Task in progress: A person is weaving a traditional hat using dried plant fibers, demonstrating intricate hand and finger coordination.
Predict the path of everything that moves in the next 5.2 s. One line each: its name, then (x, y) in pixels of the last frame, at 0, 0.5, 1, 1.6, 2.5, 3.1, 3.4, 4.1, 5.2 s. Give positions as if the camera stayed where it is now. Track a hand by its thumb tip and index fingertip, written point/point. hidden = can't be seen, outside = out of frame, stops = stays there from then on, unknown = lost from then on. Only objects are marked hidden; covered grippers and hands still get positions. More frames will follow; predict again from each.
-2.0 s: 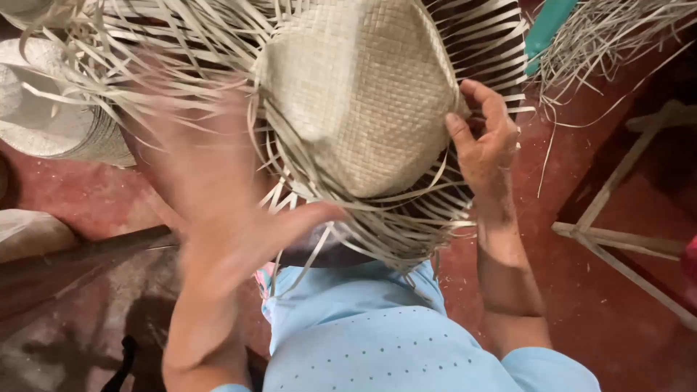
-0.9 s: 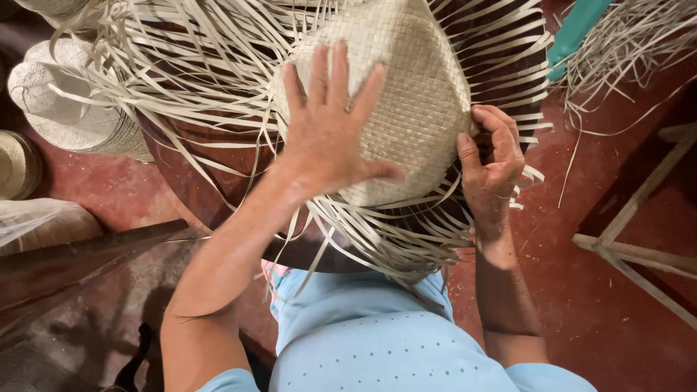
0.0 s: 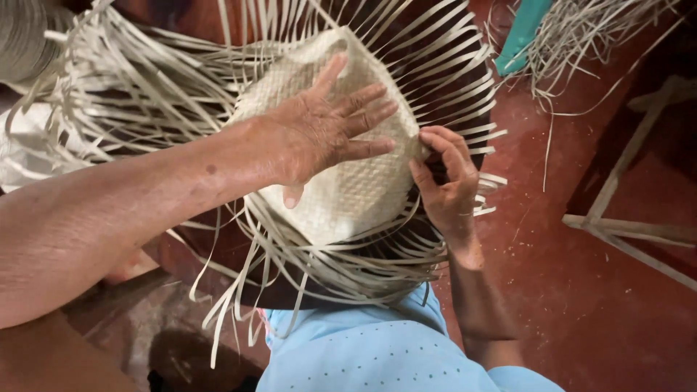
partly woven straw hat with loose fiber strips: (329, 136) (330, 133) (316, 133) (319, 133) (318, 117) (311, 120) (313, 114) (307, 111) (321, 112)
left hand: (285, 208)/(394, 149) (283, 139)/(277, 100) (342, 232)/(322, 220) (373, 220)/(328, 177) (348, 194)/(347, 185) (359, 168)/(357, 160) (358, 170)/(358, 165) (356, 167)/(358, 164) (353, 167)/(353, 171)
right hand: (412, 158)/(422, 135) (436, 156)/(434, 131) (406, 116)/(399, 98) (383, 207)/(362, 160) (359, 189)/(354, 175) (384, 182)/(385, 140) (386, 167)/(385, 150) (387, 113)/(404, 119) (355, 61)/(373, 54)

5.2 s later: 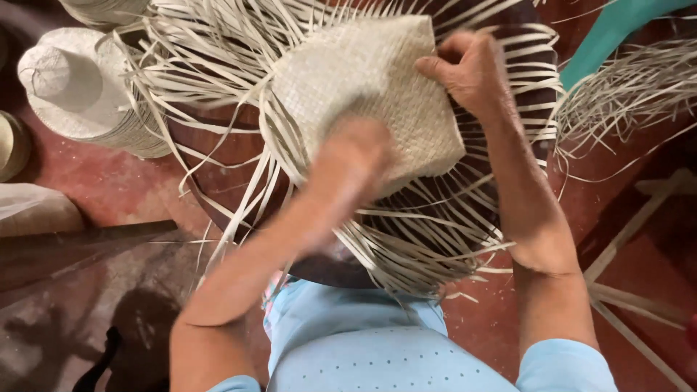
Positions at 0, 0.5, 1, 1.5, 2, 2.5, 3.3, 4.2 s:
partly woven straw hat with loose fiber strips: (367, 103) (378, 109) (374, 112) (367, 112) (377, 118) (373, 129) (354, 132) (351, 170)
left hand: (387, 158)/(385, 162) (342, 88)/(321, 41) (334, 86)/(328, 55) (328, 77)/(323, 57) (363, 111)/(345, 47) (364, 93)/(336, 91) (177, 148)/(188, 157) (259, 183)/(276, 186)
right hand: (413, 64)/(431, 62) (395, 73)/(387, 19) (398, 68)/(390, 29) (406, 67)/(395, 27) (405, 62)/(399, 16) (393, 67)/(384, 49) (351, 83)/(346, 90) (300, 217)/(323, 211)

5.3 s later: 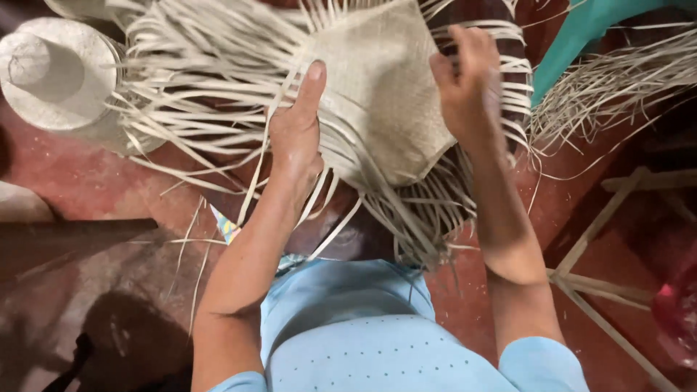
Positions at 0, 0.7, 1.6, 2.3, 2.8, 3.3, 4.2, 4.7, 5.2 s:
partly woven straw hat with loose fiber strips: (376, 93) (398, 81) (440, 81) (396, 74) (406, 66) (394, 79) (379, 99) (386, 98) (384, 97)
left hand: (318, 68)/(315, 64) (324, 216)/(273, 188) outside (299, 92)/(292, 95) (299, 50)/(284, 97) (303, 111)/(300, 108) (310, 144)/(306, 132) (306, 137)/(297, 147) (302, 130)/(312, 119)
right hand: (436, 53)/(450, 29) (417, 150)/(422, 102) (370, 203)/(368, 187) (369, 173)/(379, 152) (326, 3)/(331, 20) (303, 11)/(327, 57) (280, 126)/(289, 132) (297, 98)/(312, 128) (286, 107)/(317, 125)

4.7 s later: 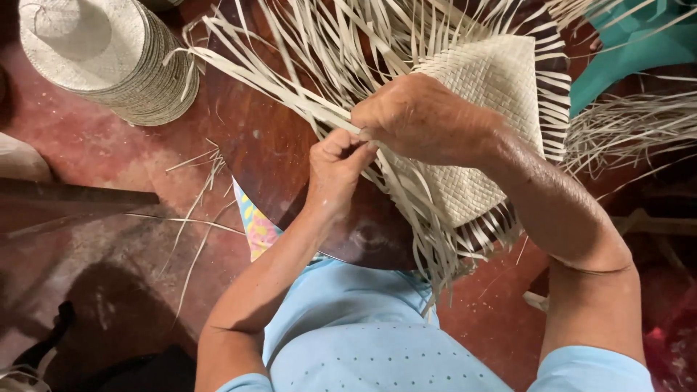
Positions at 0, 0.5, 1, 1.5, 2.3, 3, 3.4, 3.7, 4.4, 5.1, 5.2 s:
left hand: (373, 145)/(366, 155) (382, 141)/(391, 131) (373, 144)/(360, 170) (387, 138)/(388, 142) (391, 143)/(387, 146) (383, 138)/(388, 144) (383, 138)/(387, 138) (384, 132)/(382, 153) (387, 131)/(387, 132) stops
right hand: (381, 109)/(393, 140) (370, 116)/(400, 139) (368, 139)/(389, 156) (398, 157)/(413, 164) (394, 132)/(380, 149) (367, 117)/(377, 129) (365, 125)/(373, 138) (396, 152)/(406, 163) (425, 135)/(438, 140) (416, 146)/(412, 160) (401, 126)/(387, 142)

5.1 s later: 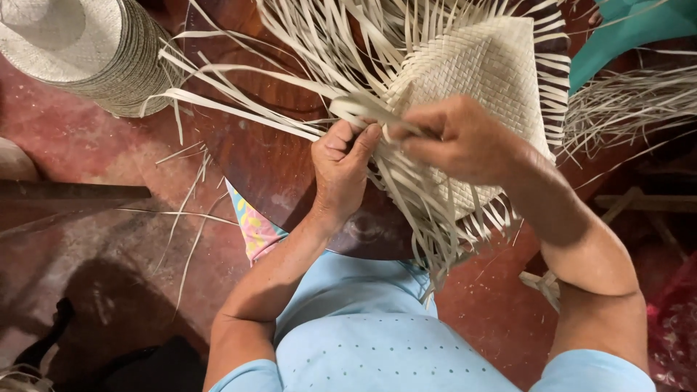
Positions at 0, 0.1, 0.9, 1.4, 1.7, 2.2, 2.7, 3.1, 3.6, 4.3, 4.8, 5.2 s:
left hand: (378, 126)/(381, 124) (381, 128)/(383, 125) (380, 127)/(388, 117) (383, 115)/(390, 124) (385, 114)/(387, 115) (383, 121)/(386, 105) (376, 114)/(375, 133) (376, 116)/(379, 128) (373, 110)/(374, 126) (381, 105)/(377, 123) (350, 82)/(347, 69) outside/(213, 21)
right hand: (408, 141)/(405, 156) (392, 120)/(378, 138) (374, 115)/(381, 123) (423, 126)/(429, 136) (402, 136)/(410, 144) (387, 105)/(387, 130) (373, 97)/(409, 102) (371, 106)/(384, 105) (395, 118)/(405, 124) (396, 203)/(386, 192) (425, 174)/(431, 178) (412, 180)/(436, 190)

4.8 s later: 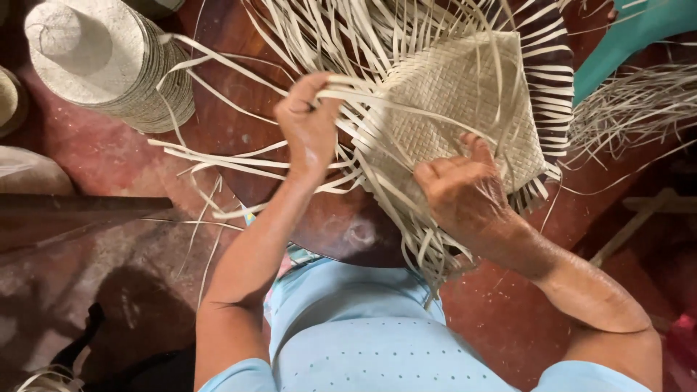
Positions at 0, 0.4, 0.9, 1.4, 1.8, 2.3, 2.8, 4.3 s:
partly woven straw hat with loose fiber strips: (457, 118) (453, 120) (453, 122) (445, 126) (439, 126) (448, 123) stops
left hand: (345, 93)/(341, 81) (203, 23)/(215, 41) (340, 155)/(355, 153) (342, 112)/(364, 132) (325, 111)/(355, 116) (352, 121)/(355, 131) (340, 100)/(365, 108) (402, 77)/(399, 81)
right hand: (423, 181)/(429, 184) (408, 187)/(432, 197) (416, 182)/(433, 190) (427, 242)/(434, 253) (410, 243)/(426, 240) (432, 238)/(439, 215) (407, 193)/(406, 173) (294, 200)/(297, 208)

